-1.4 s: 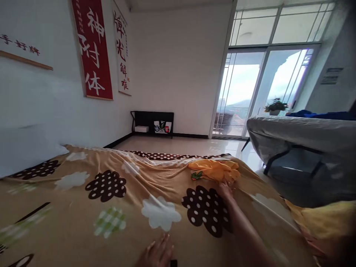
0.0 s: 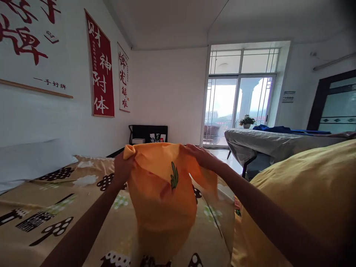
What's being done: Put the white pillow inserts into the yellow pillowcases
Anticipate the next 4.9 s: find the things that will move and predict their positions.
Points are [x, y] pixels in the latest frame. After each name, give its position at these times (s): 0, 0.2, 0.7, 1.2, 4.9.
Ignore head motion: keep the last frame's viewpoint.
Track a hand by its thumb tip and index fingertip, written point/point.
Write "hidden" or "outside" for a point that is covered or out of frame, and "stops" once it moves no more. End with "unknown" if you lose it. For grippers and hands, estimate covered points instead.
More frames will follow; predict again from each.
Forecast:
yellow pillowcase: [164, 191] [154, 207] [148, 204] [163, 180] [147, 217]
left hand: [139, 153]/[136, 157] [142, 154]/[137, 157] [150, 167]/[143, 164] [132, 163]/[130, 163] [120, 211]/[126, 201]
right hand: [194, 159]/[181, 148] [182, 169]/[178, 165] [180, 163]/[176, 163] [194, 131]/[190, 132] [174, 212]/[173, 203]

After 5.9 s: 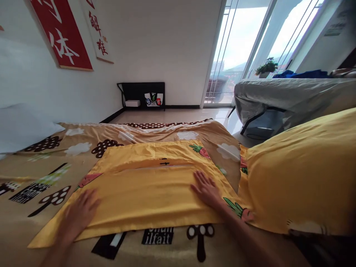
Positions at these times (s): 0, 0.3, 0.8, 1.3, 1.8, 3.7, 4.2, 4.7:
yellow pillowcase: [147, 188] [147, 188] [147, 188] [147, 188] [147, 188] [147, 188] [154, 169] [140, 173]
right hand: [192, 185]/[195, 173] [185, 189]/[186, 178] [182, 198]/[178, 186] [171, 165]/[169, 160] [185, 148]/[187, 143] unknown

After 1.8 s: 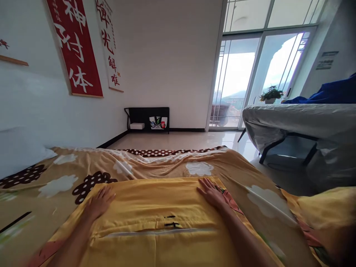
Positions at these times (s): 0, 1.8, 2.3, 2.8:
yellow pillowcase: [156, 226] [156, 226] [157, 222] [147, 231]
left hand: [112, 200]/[115, 194] [106, 227]/[117, 213] [156, 214]/[157, 217] [90, 220]/[94, 213]

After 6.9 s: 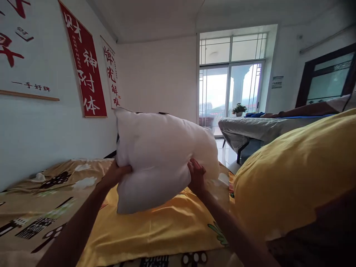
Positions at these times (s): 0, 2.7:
white pillow insert: [164, 159] [181, 169]
left hand: [133, 165]/[132, 159] [145, 168]/[144, 170]
right hand: [186, 170]/[185, 160] [149, 188]/[151, 168]

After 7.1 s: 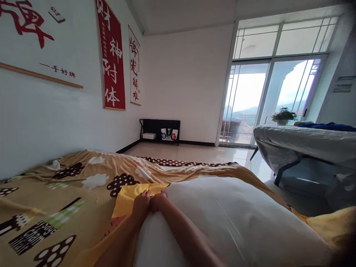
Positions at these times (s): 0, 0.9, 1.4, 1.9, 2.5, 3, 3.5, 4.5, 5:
yellow pillowcase: [131, 208] [129, 245] [147, 256] outside outside outside outside outside [152, 265]
white pillow insert: hidden [222, 226] [230, 202] [227, 201] [233, 213] [238, 214] [238, 219] [260, 238] [258, 247]
left hand: [150, 196]/[151, 196] [145, 212]/[150, 205] unknown

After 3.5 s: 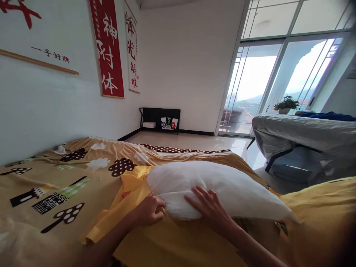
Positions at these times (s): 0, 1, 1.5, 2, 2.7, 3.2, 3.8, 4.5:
yellow pillowcase: [156, 230] [147, 227] [143, 221] [136, 217] [139, 227] [139, 229] [135, 225] [128, 220]
white pillow insert: [214, 191] [229, 204] [225, 210] [218, 211] [214, 204] [219, 209] [220, 212] [217, 209]
left hand: [160, 215]/[159, 216] [174, 210]/[175, 211] [137, 238]/[141, 246] [167, 241]/[166, 258] [122, 224]/[119, 234] [131, 224]/[130, 235] [133, 256]/[129, 256] [146, 241]/[149, 251]
right hand: [199, 208]/[183, 198] [181, 209]/[176, 209] [178, 219]/[178, 216] [164, 222]/[164, 220] [168, 224]/[157, 208] [162, 226]/[152, 208] [164, 226]/[162, 223] [143, 227]/[141, 230]

